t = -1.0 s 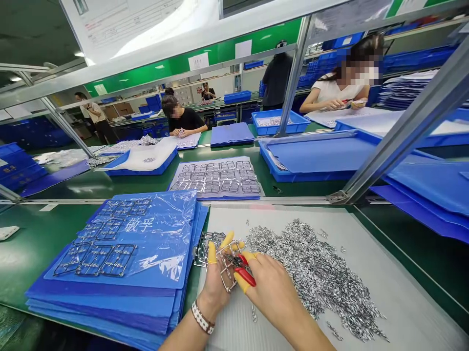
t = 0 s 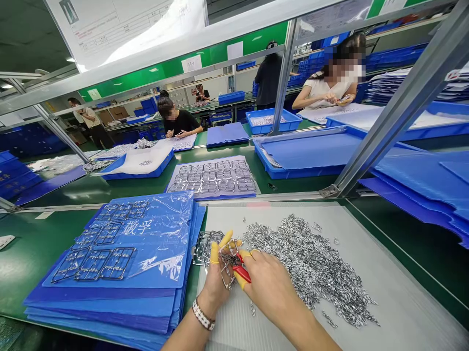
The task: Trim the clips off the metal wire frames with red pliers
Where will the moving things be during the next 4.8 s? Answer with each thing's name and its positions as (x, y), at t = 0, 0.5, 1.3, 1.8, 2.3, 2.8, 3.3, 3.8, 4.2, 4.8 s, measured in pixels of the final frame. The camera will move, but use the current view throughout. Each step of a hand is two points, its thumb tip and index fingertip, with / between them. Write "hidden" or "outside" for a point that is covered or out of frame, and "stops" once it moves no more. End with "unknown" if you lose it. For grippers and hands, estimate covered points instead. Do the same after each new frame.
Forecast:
red pliers: (240, 269) (246, 281) (241, 281) (254, 273) (252, 280) (241, 281) (265, 267) (267, 254) (264, 259) (242, 258)
metal wire frame: (228, 263) (228, 262) (227, 262) (224, 259) (217, 254) (210, 251) (211, 253) (220, 257) (221, 257) (227, 263)
left hand: (215, 242)/(231, 234) (212, 238)/(228, 232) (207, 239)/(225, 231) (206, 237)/(224, 230) (198, 237)/(216, 228) (187, 237)/(205, 226) (189, 237)/(206, 225) (202, 238)/(219, 230) (204, 237)/(221, 231) (209, 240)/(230, 236)
right hand: (247, 270)/(242, 260) (250, 280)/(247, 268) (247, 281)/(246, 278) (255, 274)/(249, 260) (261, 285)/(252, 271) (259, 291)/(244, 278) (252, 264)/(254, 252) (255, 251)/(258, 238) (254, 258)/(255, 243) (244, 258)/(243, 254)

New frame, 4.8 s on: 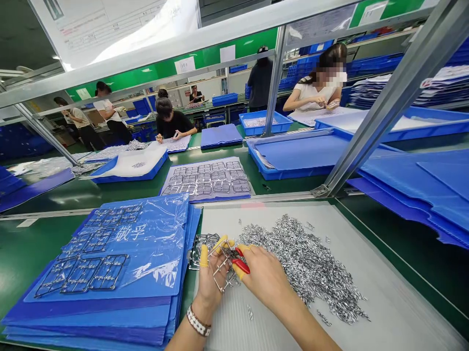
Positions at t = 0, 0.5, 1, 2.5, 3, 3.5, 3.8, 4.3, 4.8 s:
red pliers: (238, 260) (240, 261) (246, 270) hidden hidden hidden (244, 275) (235, 271) (236, 273)
metal wire frame: (224, 266) (224, 264) (221, 265) (210, 258) (210, 258) hidden hidden hidden hidden
metal wire frame: (107, 272) (107, 272) (107, 272) (107, 272) (89, 275) (206, 258) (224, 260) stops
left hand: (205, 244)/(226, 239) (210, 245)/(226, 238) (202, 241)/(222, 236) (208, 267)/(205, 236) (112, 291)/(130, 247) (178, 241)/(200, 230) (208, 239)/(224, 232) (209, 241)/(226, 235) (210, 242)/(227, 236)
right hand: (240, 261)/(240, 256) (245, 262)/(243, 257) (250, 271)/(249, 264) unknown

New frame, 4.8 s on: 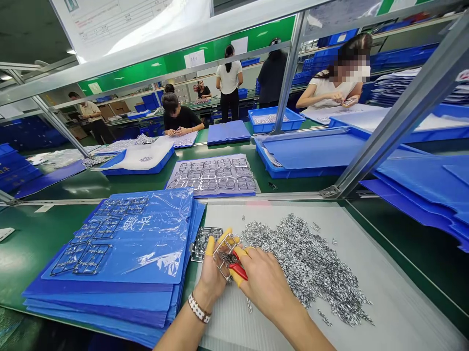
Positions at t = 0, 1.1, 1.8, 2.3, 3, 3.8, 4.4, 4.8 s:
red pliers: (237, 267) (244, 257) (246, 259) (249, 263) (245, 263) (244, 275) (240, 276) (238, 275)
right hand: (240, 267)/(235, 252) (248, 257)/(245, 248) (250, 260)/(248, 249) (251, 262)/(250, 252) (249, 263)/(250, 256) (249, 273)/(247, 264) (244, 275)/(241, 265) (247, 278)/(241, 265)

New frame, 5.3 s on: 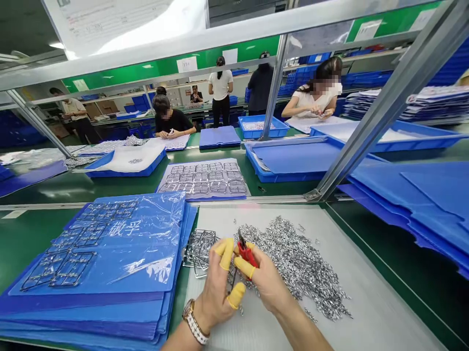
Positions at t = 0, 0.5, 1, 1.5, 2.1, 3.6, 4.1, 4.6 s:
red pliers: (246, 253) (221, 301) (230, 267) (230, 266) (238, 260) (238, 268) (233, 279) (233, 279)
metal wire frame: (233, 270) (221, 257) (218, 262) stops
left hand: (240, 284)/(231, 244) (201, 237)/(220, 231) (204, 239)/(222, 232) (205, 240)/(222, 232) (206, 242)/(224, 237) (203, 240)/(222, 236) (197, 239)/(216, 233) (198, 240)/(216, 233)
right hand: (236, 254)/(236, 249) (229, 294)/(213, 286) (230, 267)/(228, 256) (234, 267)/(229, 257) (239, 259)/(239, 254) (244, 270)/(242, 264) (237, 279)/(236, 270) (236, 278)/(233, 269)

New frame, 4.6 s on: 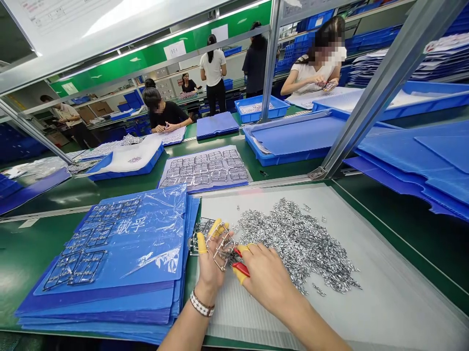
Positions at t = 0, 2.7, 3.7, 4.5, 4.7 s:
red pliers: (240, 264) hidden (229, 258) stops
metal wire frame: (129, 207) (192, 238) (217, 250) stops
left hand: (201, 231)/(218, 222) (169, 223)/(186, 209) (202, 232)/(220, 223) stops

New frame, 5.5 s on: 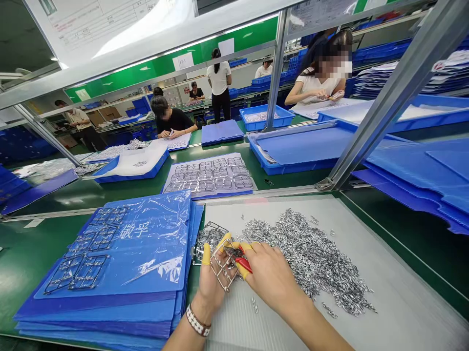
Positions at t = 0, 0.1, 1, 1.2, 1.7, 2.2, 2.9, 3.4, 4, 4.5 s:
red pliers: (241, 259) (241, 259) (248, 269) (246, 268) (242, 267) (240, 280) (243, 283) (256, 254) (242, 274) (237, 269)
metal wire frame: (225, 264) (225, 264) (223, 261) (223, 260) (222, 259) (220, 259) (222, 260) (234, 257) (225, 259) (225, 262)
left hand: (208, 241)/(229, 235) (208, 242)/(229, 236) (205, 241)/(226, 236) (205, 241)/(227, 236) (203, 242)/(224, 235) (202, 242)/(222, 234) (202, 245)/(222, 235) (232, 277)/(221, 238) (208, 238)/(224, 230) (210, 241)/(226, 232)
right hand: (245, 260)/(241, 249) (246, 261)/(242, 250) (252, 269)/(250, 262) (250, 271)/(249, 262) (250, 270)/(249, 263) (243, 280)/(242, 271) (252, 284)/(244, 271) (241, 257)/(241, 249) (241, 275)/(233, 260) (238, 269)/(235, 258)

